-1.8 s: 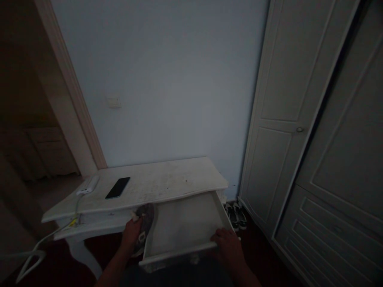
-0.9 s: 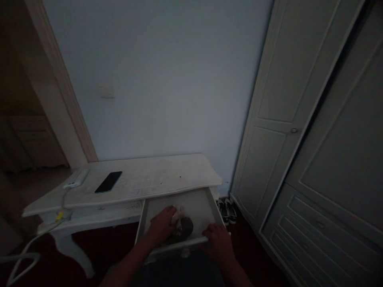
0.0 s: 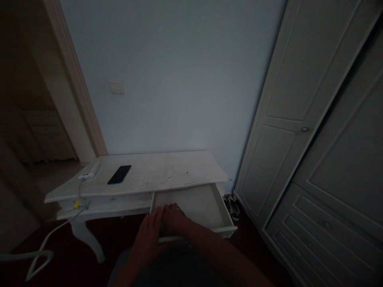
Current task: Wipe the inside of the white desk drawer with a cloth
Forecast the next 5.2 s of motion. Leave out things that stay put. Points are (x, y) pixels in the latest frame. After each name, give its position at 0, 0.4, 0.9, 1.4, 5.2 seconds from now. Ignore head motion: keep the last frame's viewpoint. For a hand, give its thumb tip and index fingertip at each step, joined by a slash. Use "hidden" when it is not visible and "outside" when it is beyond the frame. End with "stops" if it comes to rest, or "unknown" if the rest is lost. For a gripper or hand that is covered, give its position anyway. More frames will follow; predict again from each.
grey and cream cloth: (172, 212) (180, 200) (197, 210) (170, 218) (254, 220)
white desk drawer: (190, 214) (190, 214) (186, 215) (188, 213) (189, 206)
left hand: (165, 238)/(162, 209) (167, 240)/(166, 216) (169, 239)/(165, 213) (168, 240)/(166, 220) (175, 223)/(171, 222)
right hand: (156, 235)/(156, 216) (175, 208)/(176, 195) (197, 219)/(197, 208) (169, 223)/(167, 215) (237, 215)/(245, 212)

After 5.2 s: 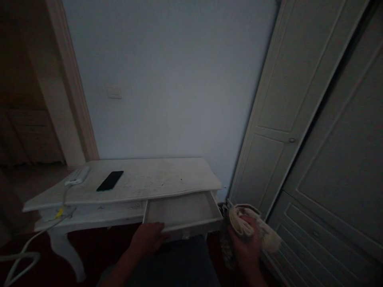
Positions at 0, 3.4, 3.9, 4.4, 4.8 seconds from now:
grey and cream cloth: (245, 229) (211, 224) (208, 223) (206, 218) (187, 221)
left hand: (166, 234)/(162, 232) (157, 224)/(159, 223) (154, 225)/(161, 222) (157, 222)/(160, 223) (143, 223)/(139, 217)
right hand: (229, 225)/(237, 221) (209, 227)/(202, 216) (204, 232)/(199, 217) (202, 225)/(201, 214) (185, 234)/(185, 224)

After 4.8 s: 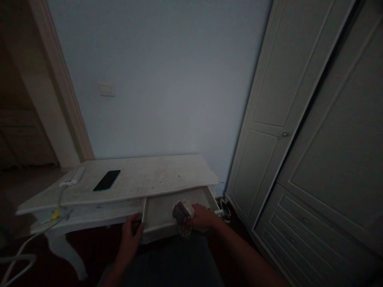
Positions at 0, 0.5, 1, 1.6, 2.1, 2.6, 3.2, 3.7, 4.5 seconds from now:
grey and cream cloth: (186, 215) (159, 230) (174, 223) (166, 225) (202, 218) (201, 217) (201, 218) (203, 221) (209, 219)
left hand: (143, 220)/(139, 214) (136, 225)/(139, 226) (141, 232)/(141, 234) (152, 208)/(157, 201) (167, 231)/(166, 223) (160, 235)/(163, 225) stops
right hand: (184, 227)/(184, 218) (147, 237)/(148, 224) (173, 239)/(172, 217) (159, 246)/(159, 219) (206, 227)/(201, 213) (203, 228)/(199, 213) (201, 231)/(199, 211) (203, 226)/(195, 209) (209, 226)/(202, 210)

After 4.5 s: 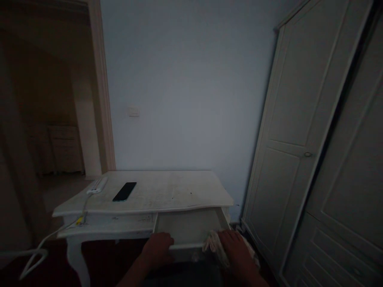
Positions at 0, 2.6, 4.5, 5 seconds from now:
grey and cream cloth: (223, 250) (239, 263) (169, 278) (195, 261)
left hand: (170, 261)/(171, 248) (169, 261)/(172, 248) (173, 226)/(170, 248) (174, 229)/(171, 247)
right hand: (223, 258)/(215, 237) (228, 259)/(233, 242) (144, 277)/(146, 272) unknown

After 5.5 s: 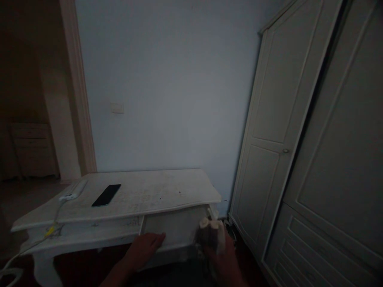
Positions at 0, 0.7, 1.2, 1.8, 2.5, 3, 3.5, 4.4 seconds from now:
grey and cream cloth: (211, 238) (204, 235) (205, 234) (205, 238) (205, 243) stops
left hand: (163, 232)/(160, 249) (166, 234)/(163, 246) (167, 231)/(159, 241) (161, 236)/(157, 246) stops

